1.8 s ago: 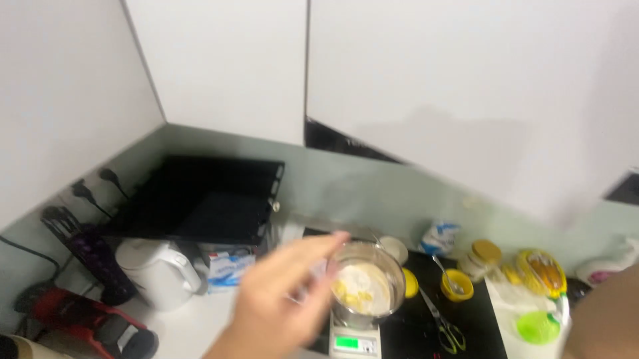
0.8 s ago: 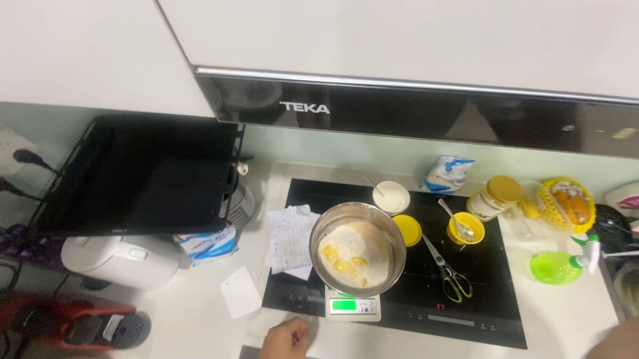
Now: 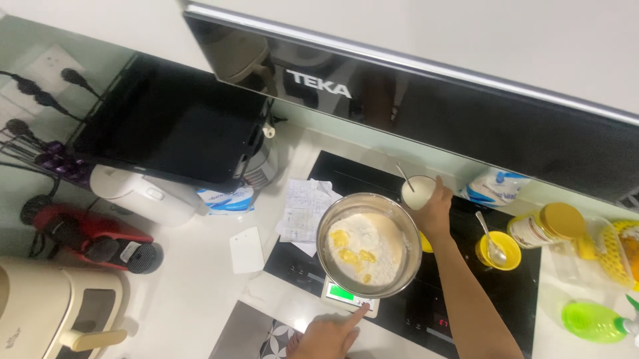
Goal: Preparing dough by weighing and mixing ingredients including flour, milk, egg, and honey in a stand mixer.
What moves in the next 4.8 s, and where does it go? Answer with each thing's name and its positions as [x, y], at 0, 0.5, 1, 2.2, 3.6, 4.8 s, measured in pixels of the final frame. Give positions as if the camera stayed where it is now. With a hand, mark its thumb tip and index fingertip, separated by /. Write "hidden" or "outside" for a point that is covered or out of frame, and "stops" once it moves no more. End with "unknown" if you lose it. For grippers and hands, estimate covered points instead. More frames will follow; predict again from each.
small white bowl with dark rim: [419, 192] [439, 179] [413, 217] [384, 239] [382, 228] [374, 230]
metal spoon: [404, 177] [421, 157] [376, 187] [352, 227] [327, 232] [310, 228]
left hand: [354, 334]/[364, 302] [320, 303]/[315, 304] [375, 194]/[368, 183] [329, 239]/[335, 228] [304, 244]/[311, 233] [283, 233]/[292, 229]
right hand: [398, 207]/[439, 176] [417, 196]/[462, 159] [392, 249]/[436, 175] [372, 276]/[397, 201] [387, 262]/[390, 197] [385, 262]/[373, 204]

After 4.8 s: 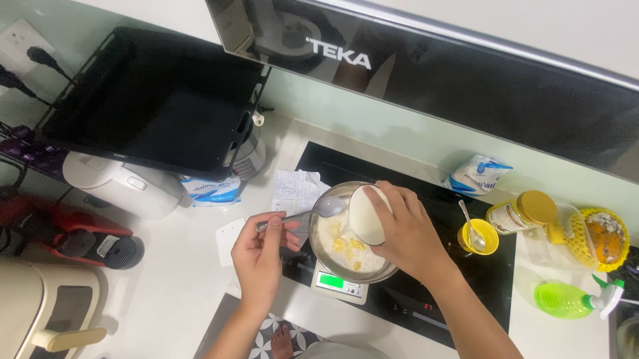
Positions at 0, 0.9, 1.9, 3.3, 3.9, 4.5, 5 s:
small white bowl with dark rim: [367, 214] [372, 218] [365, 202] outside outside outside outside
metal spoon: [305, 213] [303, 216] [306, 218] outside outside outside outside
left hand: [277, 219]/[285, 215] [268, 222]/[278, 218] [286, 234]/[291, 224] outside outside outside outside
right hand: [376, 247]/[366, 190] [374, 252]/[376, 191] [385, 233]/[344, 210] outside outside outside outside

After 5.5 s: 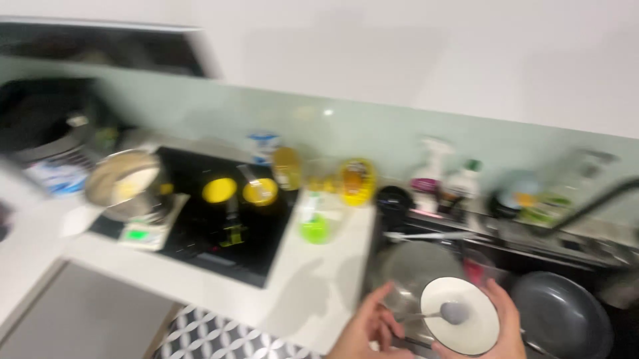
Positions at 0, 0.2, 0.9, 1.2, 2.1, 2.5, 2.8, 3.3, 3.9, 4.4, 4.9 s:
small white bowl with dark rim: [459, 315] [337, 282] [83, 172] [71, 152] [71, 147] [78, 148] [81, 149] [81, 154] [91, 152] [77, 147] [136, 148]
metal spoon: [434, 315] [309, 286] outside outside [19, 138] [14, 140] [14, 142] [21, 147] [17, 147] [10, 148] [75, 163]
left hand: [403, 349]/[390, 283] [292, 311]/[290, 272] outside outside [5, 148]/[26, 145] [1, 147]/[22, 149] [0, 149]/[21, 150] [9, 154]/[29, 154] [2, 157]/[23, 157] outside/[19, 158] [52, 176]/[66, 175]
right hand: [439, 341]/[492, 284] [320, 311]/[363, 246] [77, 199]/[94, 140] [63, 177]/[82, 125] [75, 174]/[67, 124] [68, 172]/[90, 123] [72, 174]/[91, 126] [90, 178]/[74, 134] [83, 176]/[102, 128] [92, 163]/[52, 147] [118, 164]/[161, 139]

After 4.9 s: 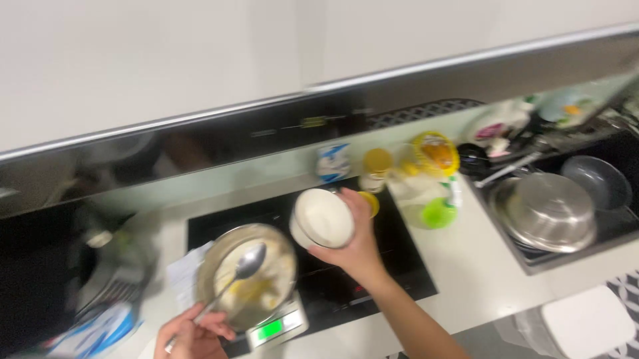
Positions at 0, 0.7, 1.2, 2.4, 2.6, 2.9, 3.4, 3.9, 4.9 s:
small white bowl with dark rim: [323, 219] outside outside outside [638, 168] [464, 204] [264, 266] [230, 273] [228, 263]
metal spoon: [226, 286] [539, 226] outside hidden hidden hidden hidden hidden hidden
left hand: [188, 324]/[202, 310] outside [574, 175]/[562, 147] [618, 228]/[608, 216] [472, 312]/[468, 308] outside outside outside outside
right hand: [315, 249]/[348, 193] outside outside outside [635, 198]/outside [473, 239]/[469, 162] [273, 297]/[261, 229] [248, 295]/[220, 248] [246, 289]/[217, 239]

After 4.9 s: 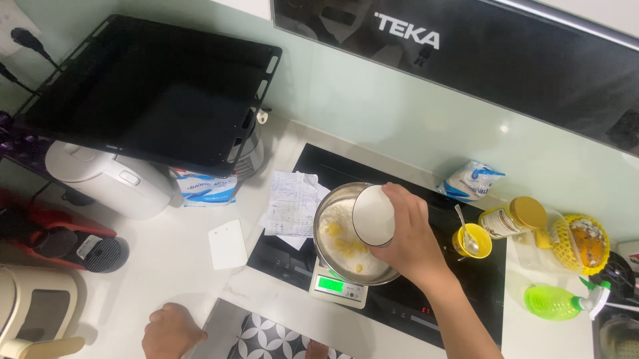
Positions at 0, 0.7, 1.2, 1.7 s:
right hand: [370, 249]/[385, 189] [365, 243]/[402, 180] [367, 245]/[400, 182] [370, 245]/[374, 189]

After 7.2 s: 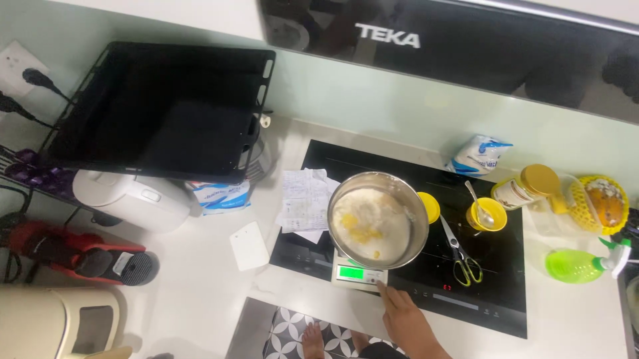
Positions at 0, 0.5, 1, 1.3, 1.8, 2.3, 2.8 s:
right hand: [388, 315]/[382, 288] [331, 306]/[329, 297] outside outside outside outside outside

